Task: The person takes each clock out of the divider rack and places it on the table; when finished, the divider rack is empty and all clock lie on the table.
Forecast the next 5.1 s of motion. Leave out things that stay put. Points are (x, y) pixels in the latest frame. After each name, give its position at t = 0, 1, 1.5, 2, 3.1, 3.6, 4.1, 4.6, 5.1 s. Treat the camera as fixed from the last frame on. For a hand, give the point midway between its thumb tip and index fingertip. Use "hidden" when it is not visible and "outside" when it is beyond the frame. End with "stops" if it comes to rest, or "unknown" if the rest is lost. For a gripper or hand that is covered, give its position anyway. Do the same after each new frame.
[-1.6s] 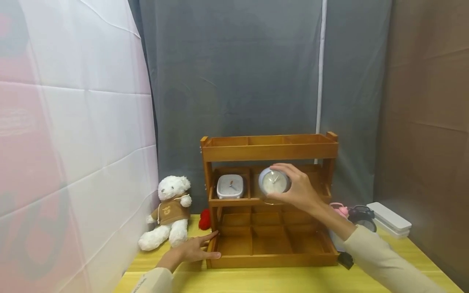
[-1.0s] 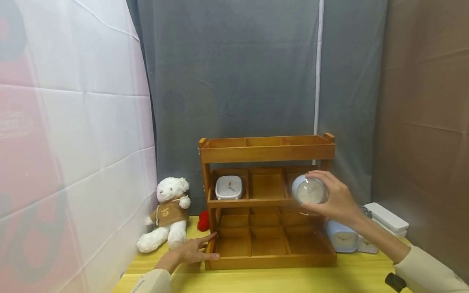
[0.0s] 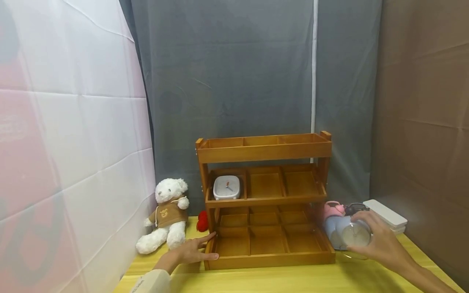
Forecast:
round pale blue alarm clock: (354, 234) (354, 252) (354, 253) (351, 250) (350, 246) stops
right hand: (338, 234) (337, 251) (341, 253) (339, 250) (309, 215) (276, 200) (251, 189) (228, 180) (217, 180)

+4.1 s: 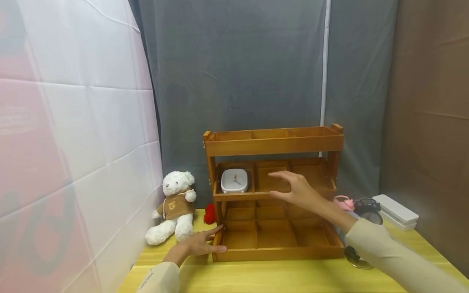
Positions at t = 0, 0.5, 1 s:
right hand: (259, 184) (236, 175) (224, 174)

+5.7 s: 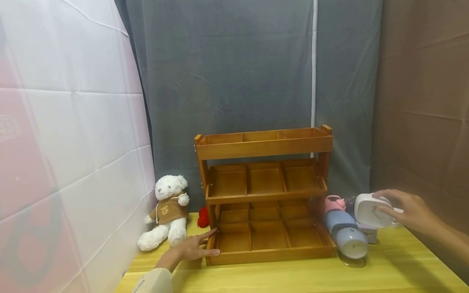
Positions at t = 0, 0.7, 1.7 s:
white square alarm clock: (374, 211) (385, 231) (384, 245)
right hand: (363, 203) (375, 222) (373, 234)

